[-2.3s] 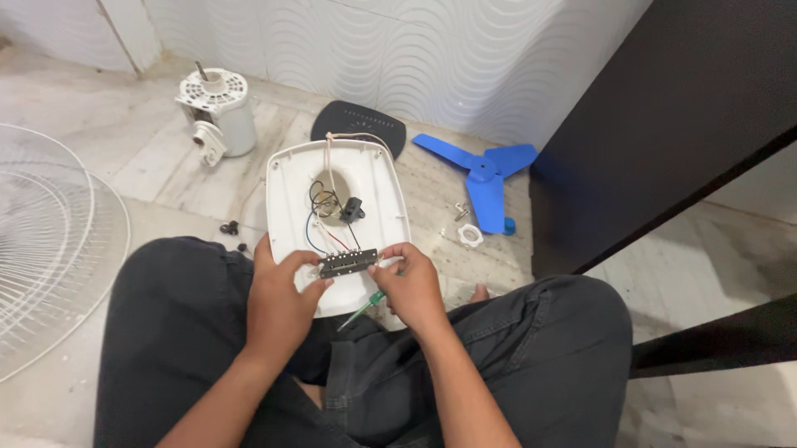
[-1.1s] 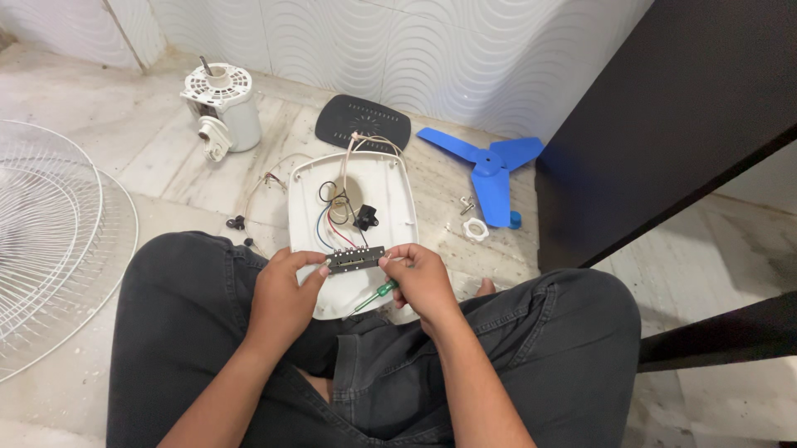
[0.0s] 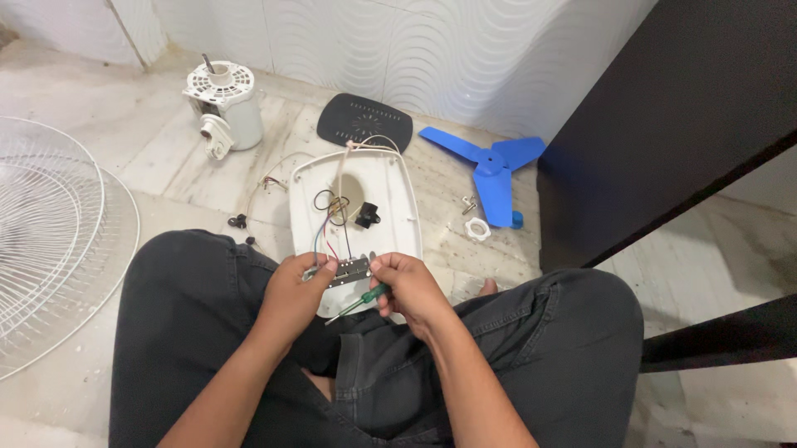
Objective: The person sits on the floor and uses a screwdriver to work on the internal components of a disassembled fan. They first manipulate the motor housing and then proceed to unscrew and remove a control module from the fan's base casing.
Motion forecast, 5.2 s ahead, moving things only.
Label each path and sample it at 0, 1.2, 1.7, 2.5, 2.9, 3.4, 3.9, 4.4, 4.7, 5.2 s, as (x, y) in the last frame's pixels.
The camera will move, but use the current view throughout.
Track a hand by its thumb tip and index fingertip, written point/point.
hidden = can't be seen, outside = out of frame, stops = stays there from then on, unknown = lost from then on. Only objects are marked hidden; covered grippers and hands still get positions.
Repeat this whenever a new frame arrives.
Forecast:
white plastic fan base casing: (355, 229) (331, 211) (340, 215) (345, 217) (346, 217) (333, 211) (327, 208) (341, 215) (340, 217) (357, 233)
black push-button switch module: (346, 271) (326, 260) (332, 263) (335, 263) (335, 262) (327, 258) (325, 257) (335, 261) (368, 248) (423, 236)
green-handled screwdriver: (360, 301) (378, 265) (361, 267) (349, 275) (351, 274) (389, 245) (418, 254) (392, 260) (423, 255) (451, 254)
left hand: (332, 262)/(330, 262) (311, 252)/(325, 257) (316, 252)/(329, 258) (318, 252)/(329, 262) (319, 252)/(328, 262) (311, 249)/(321, 257) (309, 246)/(321, 255) (317, 245)/(333, 253) (315, 243)/(323, 240) (304, 274)/(321, 229)
right hand: (374, 260)/(372, 270) (399, 236)/(395, 239) (375, 255)/(378, 242) (355, 276)/(359, 255) (355, 274)/(359, 254) (396, 241)/(404, 222) (408, 228)/(405, 241) (358, 263)/(382, 260) (399, 241)/(415, 249) (443, 229)/(437, 232)

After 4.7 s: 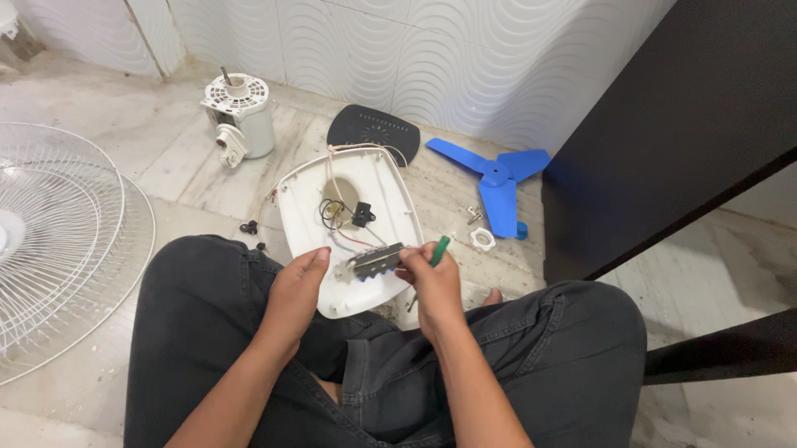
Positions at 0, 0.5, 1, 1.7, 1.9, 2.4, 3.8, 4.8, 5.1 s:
white plastic fan base casing: (349, 230) (366, 246) (368, 247) (368, 243) (370, 243) (369, 243) (373, 244) stops
black push-button switch module: (376, 260) (430, 249) (421, 249) (409, 272) (410, 268) (424, 251) (442, 254) (385, 272) (367, 277)
green-handled screwdriver: (430, 268) (457, 267) (449, 273) (432, 276) (435, 275) (445, 270) (468, 264) (412, 271) (402, 274)
left hand: (325, 255)/(333, 252) (314, 285)/(331, 241) (339, 282)/(331, 236) (328, 270)/(318, 228) (319, 267)/(325, 227) (334, 268)/(334, 234) (343, 272)/(337, 233) (367, 278)/(345, 286) (364, 289)/(346, 275)
right hand: (406, 254)/(422, 262) (450, 243)/(444, 246) (441, 248)/(431, 250) (423, 258)/(407, 256) (425, 256)/(409, 254) (439, 254)/(418, 249) (465, 237)/(457, 239) (401, 250)/(404, 253) (387, 259)/(397, 260)

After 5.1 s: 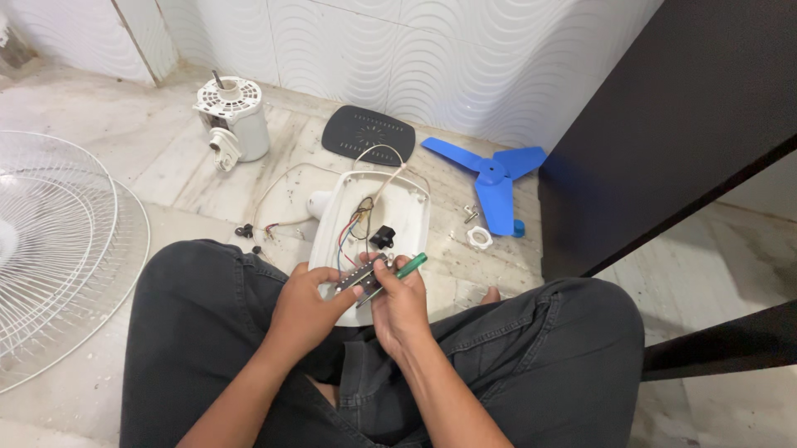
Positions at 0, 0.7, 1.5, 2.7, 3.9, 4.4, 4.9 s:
right hand: (381, 261)/(391, 261) (378, 264)/(393, 268) (374, 272)/(386, 266) stops

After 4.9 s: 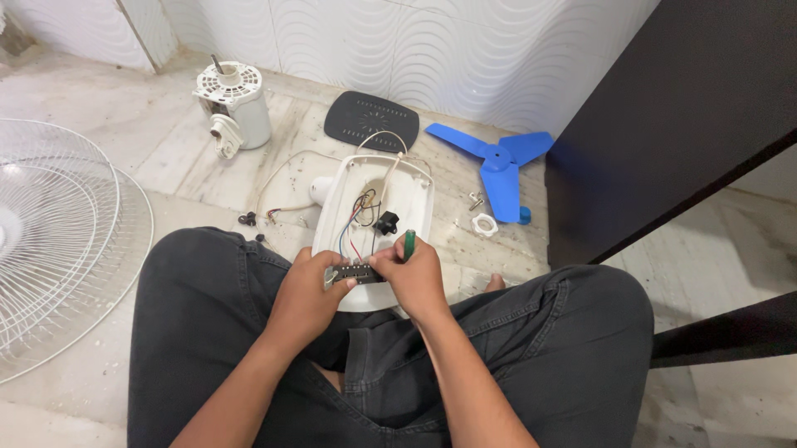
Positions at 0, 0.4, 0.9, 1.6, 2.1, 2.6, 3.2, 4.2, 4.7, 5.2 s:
white plastic fan base casing: (374, 231) (372, 230) (370, 229) (372, 230) (372, 230) (370, 229) (371, 230) (374, 233) (366, 225) (330, 204)
black push-button switch module: (357, 274) (357, 272) (357, 271) (359, 272) (359, 272) (358, 271) (359, 270) (360, 274) (356, 264) (322, 232)
green-handled screwdriver: (408, 255) (408, 255) (408, 257) (411, 256) (410, 256) (411, 255) (411, 257) (410, 257) (434, 248) (430, 247)
left hand: (351, 282)/(341, 264) (350, 281)/(340, 265) (349, 280)/(339, 264) (351, 280)/(339, 263) (351, 280)/(340, 264) (351, 280)/(340, 263) (352, 279)/(339, 263) (353, 283)/(342, 266) (345, 276)/(333, 260) (314, 243)/(317, 237)
right hand: (376, 260)/(400, 260) (374, 258)/(398, 258) (380, 255)/(394, 255) (375, 257)/(398, 255) (375, 257)/(398, 254) (374, 254)/(398, 252) (380, 252)/(401, 256) (376, 259)/(402, 258) (405, 237)/(414, 244) (405, 242)/(418, 245)

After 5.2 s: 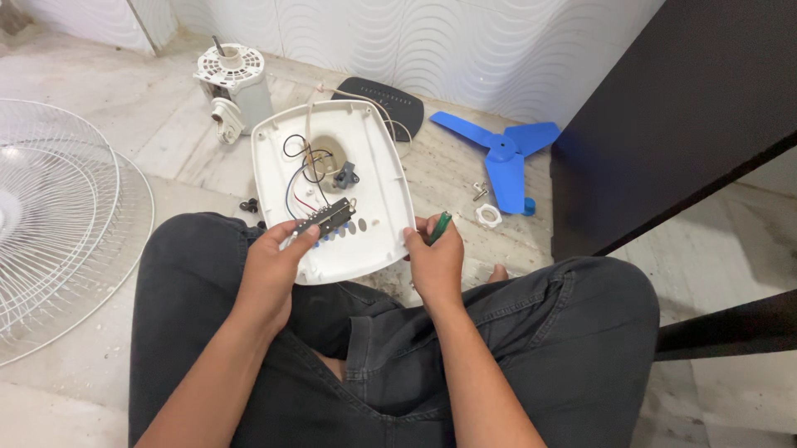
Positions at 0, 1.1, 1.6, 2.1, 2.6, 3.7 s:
black push-button switch module: (324, 220) (321, 220) (322, 218) (329, 223) (331, 223) (340, 229)

